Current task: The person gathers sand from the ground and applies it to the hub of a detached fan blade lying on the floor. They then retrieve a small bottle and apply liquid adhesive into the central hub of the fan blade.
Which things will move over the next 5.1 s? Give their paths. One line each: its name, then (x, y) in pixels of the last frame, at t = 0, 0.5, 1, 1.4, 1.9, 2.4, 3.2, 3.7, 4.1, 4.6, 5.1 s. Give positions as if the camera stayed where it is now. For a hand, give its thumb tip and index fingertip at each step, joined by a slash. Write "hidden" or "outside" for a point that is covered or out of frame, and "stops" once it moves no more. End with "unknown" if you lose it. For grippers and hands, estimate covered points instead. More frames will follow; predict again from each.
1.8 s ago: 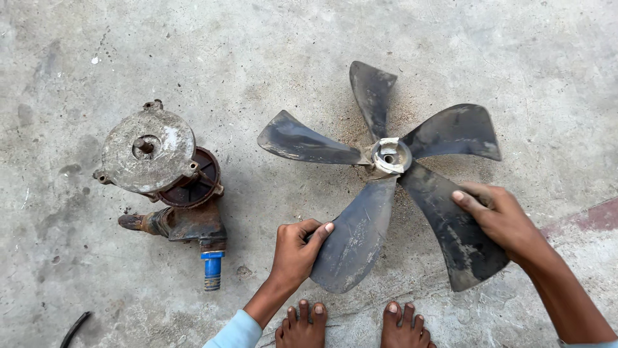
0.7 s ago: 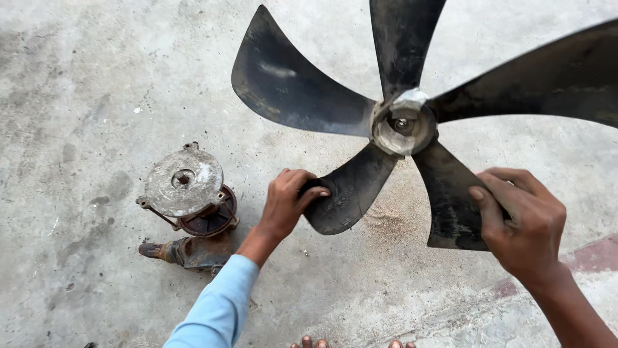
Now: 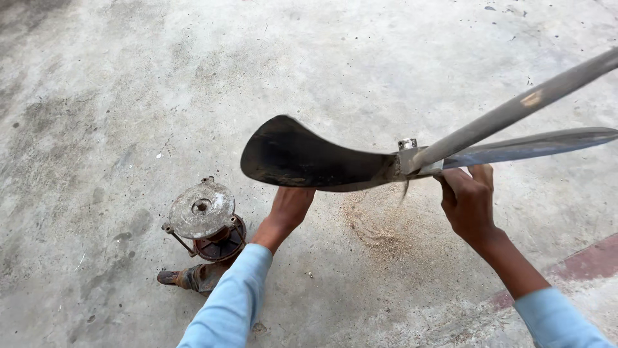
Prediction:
black five-blade fan propeller: (409, 162) (444, 166) (453, 189) (465, 198) (462, 212) (456, 224) (412, 240) (396, 242) (385, 242) (386, 249) (381, 255)
left hand: (313, 183)/(316, 171) (322, 172)/(329, 167) (333, 174)/(329, 173) (333, 180)/(334, 180) (330, 185)/(328, 190) (327, 181)/(328, 188) (321, 197)/(320, 202) (317, 218)/(317, 220) (314, 224)/(312, 226) stops
right hand: (439, 178)/(439, 180) (455, 179)/(457, 180) (450, 189)/(454, 191) (442, 194)/(446, 181) (423, 214)/(448, 175) (445, 181)/(462, 164) (456, 193)/(450, 187) (431, 223)/(427, 212) (414, 231)/(414, 217) (423, 246)/(436, 226) (451, 338)/(459, 305)

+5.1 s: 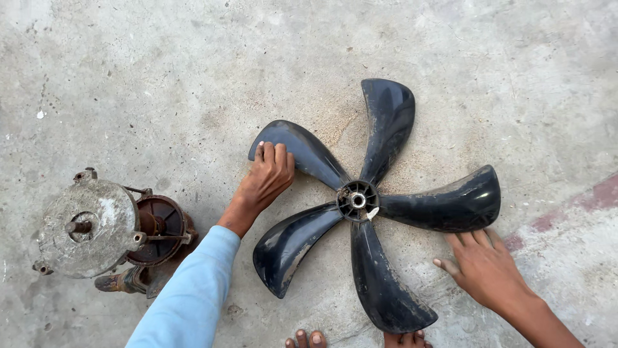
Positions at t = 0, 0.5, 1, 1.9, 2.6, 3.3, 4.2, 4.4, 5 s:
black five-blade fan propeller: (357, 200) (363, 186) (359, 183) (342, 178) (293, 145) (283, 49) stops
left hand: (278, 158)/(272, 163) (285, 147)/(281, 151) (284, 146)/(284, 143) (288, 143)/(298, 121) (238, 116)/(249, 92) (613, 217)/outside outside outside outside
right hand: (435, 258)/(446, 223) (444, 250)/(461, 241) (445, 262)/(457, 244) (415, 210)/(406, 169) (372, 167)/(353, 124) (558, 345)/(604, 305) outside outside outside

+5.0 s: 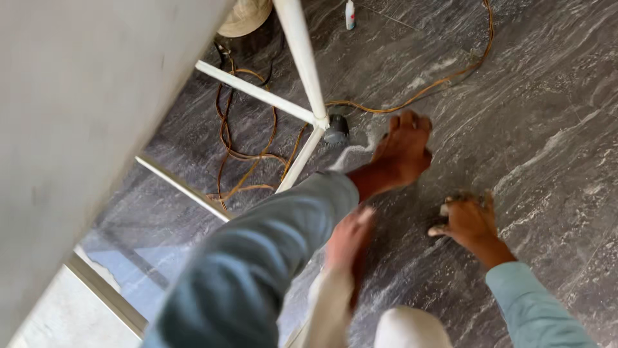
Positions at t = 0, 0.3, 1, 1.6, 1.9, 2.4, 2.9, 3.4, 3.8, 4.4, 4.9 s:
small white glue bottle: (350, 15) (350, 15) (343, 38) (389, 33) (424, 50) (436, 128) (281, 282) outside outside outside outside
left hand: (425, 157)/(425, 130) (372, 58)/(341, 39) (353, 57)/(338, 49) (398, 61)/(390, 51) (435, 77)/(426, 65) (408, 183)/(365, 125) (244, 347)/(215, 321) outside outside outside outside
right hand: (430, 240)/(441, 219) (441, 178)/(438, 159) (391, 106)/(392, 102) (412, 88)/(416, 63) (431, 102)/(427, 88) (420, 155)/(412, 144) (297, 275)/(291, 264) outside outside outside outside

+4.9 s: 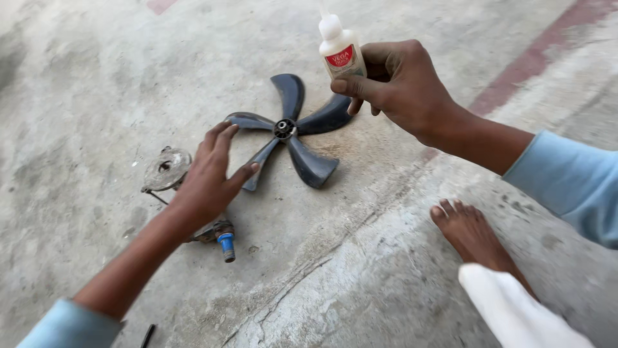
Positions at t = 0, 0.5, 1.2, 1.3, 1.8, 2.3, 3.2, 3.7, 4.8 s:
small white glue bottle: (341, 54) (308, 79) (336, 115) (356, 131) (353, 98) (326, 107) (318, 152) (315, 150) (310, 151)
left hand: (257, 168)/(233, 129) (204, 129)/(181, 112) (258, 123)/(269, 94) (266, 113)/(284, 90) (284, 90)/(289, 68) (273, 115)/(266, 109) (267, 163)/(263, 155) (277, 151)/(273, 149) (272, 151)/(266, 150)
right hand: (340, 91)/(340, 87) (305, 92)/(302, 91) (333, 125)/(327, 125) (357, 139)/(351, 138) (355, 95)/(347, 104) (330, 103)/(322, 110) (313, 152)/(316, 152) (309, 151)/(313, 151) (304, 153)/(310, 151)

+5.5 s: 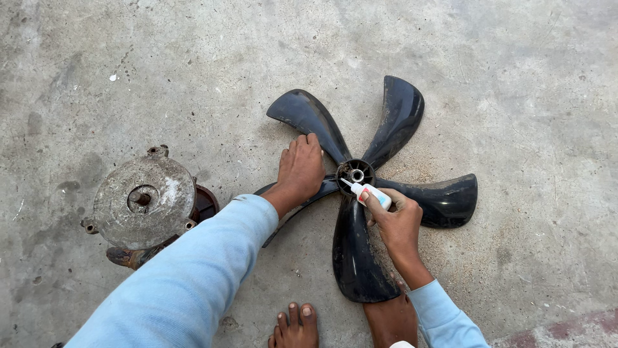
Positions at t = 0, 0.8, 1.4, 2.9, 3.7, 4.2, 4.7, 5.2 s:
small white glue bottle: (372, 196) (368, 198) (366, 186) (369, 193) (366, 195) (366, 189) (365, 182) (367, 180)
right hand: (366, 195)/(370, 190) (360, 197)/(368, 191) (356, 187)/(365, 189) (358, 190)/(365, 190) (356, 192)/(365, 187) (355, 189)/(365, 180) (356, 182)/(364, 174) (356, 180)/(364, 173)

